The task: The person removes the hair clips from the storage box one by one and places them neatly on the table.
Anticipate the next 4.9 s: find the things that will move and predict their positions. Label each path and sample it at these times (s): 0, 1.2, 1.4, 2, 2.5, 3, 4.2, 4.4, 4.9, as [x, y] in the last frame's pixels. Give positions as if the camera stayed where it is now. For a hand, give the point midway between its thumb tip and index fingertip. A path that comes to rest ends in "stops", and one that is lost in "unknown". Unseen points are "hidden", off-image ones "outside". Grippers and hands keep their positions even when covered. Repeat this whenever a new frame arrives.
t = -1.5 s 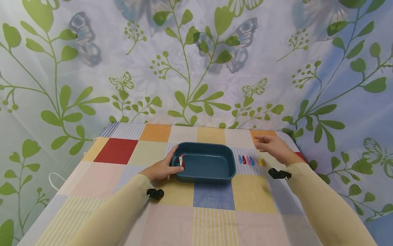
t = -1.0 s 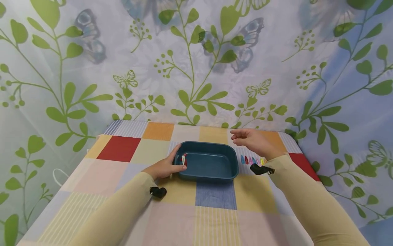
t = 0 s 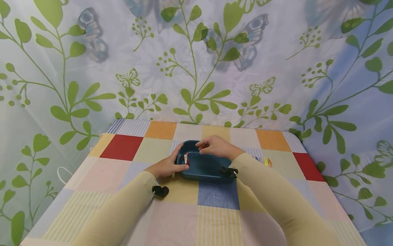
dark red hair clip: [188, 161] [189, 163] [188, 163] [189, 162] [190, 162] [190, 162] [195, 156] [197, 154] [205, 143]
right hand: [200, 149] [192, 164] [191, 165] [193, 164] [193, 164] [191, 163] [194, 158] [195, 157] [207, 144]

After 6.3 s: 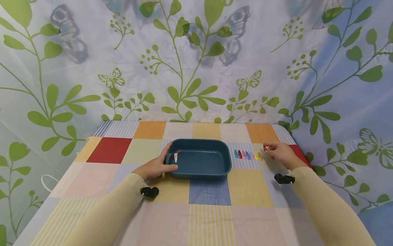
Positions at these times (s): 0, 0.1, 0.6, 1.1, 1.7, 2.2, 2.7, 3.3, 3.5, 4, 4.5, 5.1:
dark red hair clip: [265, 148] [265, 150] [264, 154] stops
right hand: [267, 149] [268, 151] [267, 155] [267, 156] [267, 157] [267, 157] [267, 157] [267, 157] [267, 157] [267, 156] [258, 141] [207, 138]

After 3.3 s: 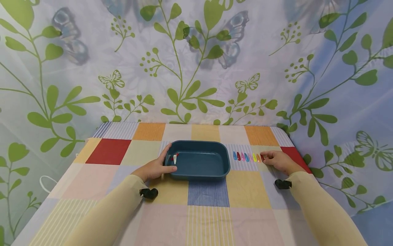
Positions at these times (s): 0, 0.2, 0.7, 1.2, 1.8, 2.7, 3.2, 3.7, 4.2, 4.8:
right hand: [266, 159] [265, 159] [266, 158] [256, 143] [207, 140] [179, 156] [181, 159] [181, 159] [182, 160] [184, 162]

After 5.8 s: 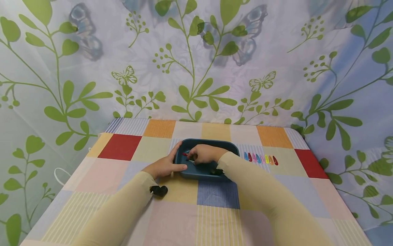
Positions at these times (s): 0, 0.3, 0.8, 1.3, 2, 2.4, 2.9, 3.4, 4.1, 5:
white hair clip: [192, 161] [195, 158] [209, 144] [236, 138] [269, 146] [276, 150] [281, 157] [280, 159] stops
right hand: [193, 163] [195, 159] [210, 144] [238, 137] [271, 145] [278, 150] [283, 156] [282, 159] stops

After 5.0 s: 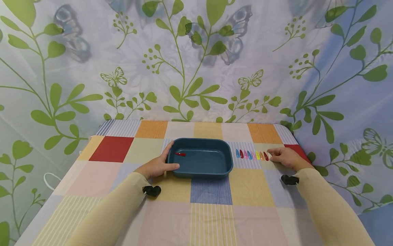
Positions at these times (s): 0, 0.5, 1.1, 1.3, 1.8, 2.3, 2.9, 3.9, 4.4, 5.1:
right hand: [273, 156] [272, 156] [273, 156] [273, 156] [273, 155] [265, 140] [208, 140] [181, 156] stops

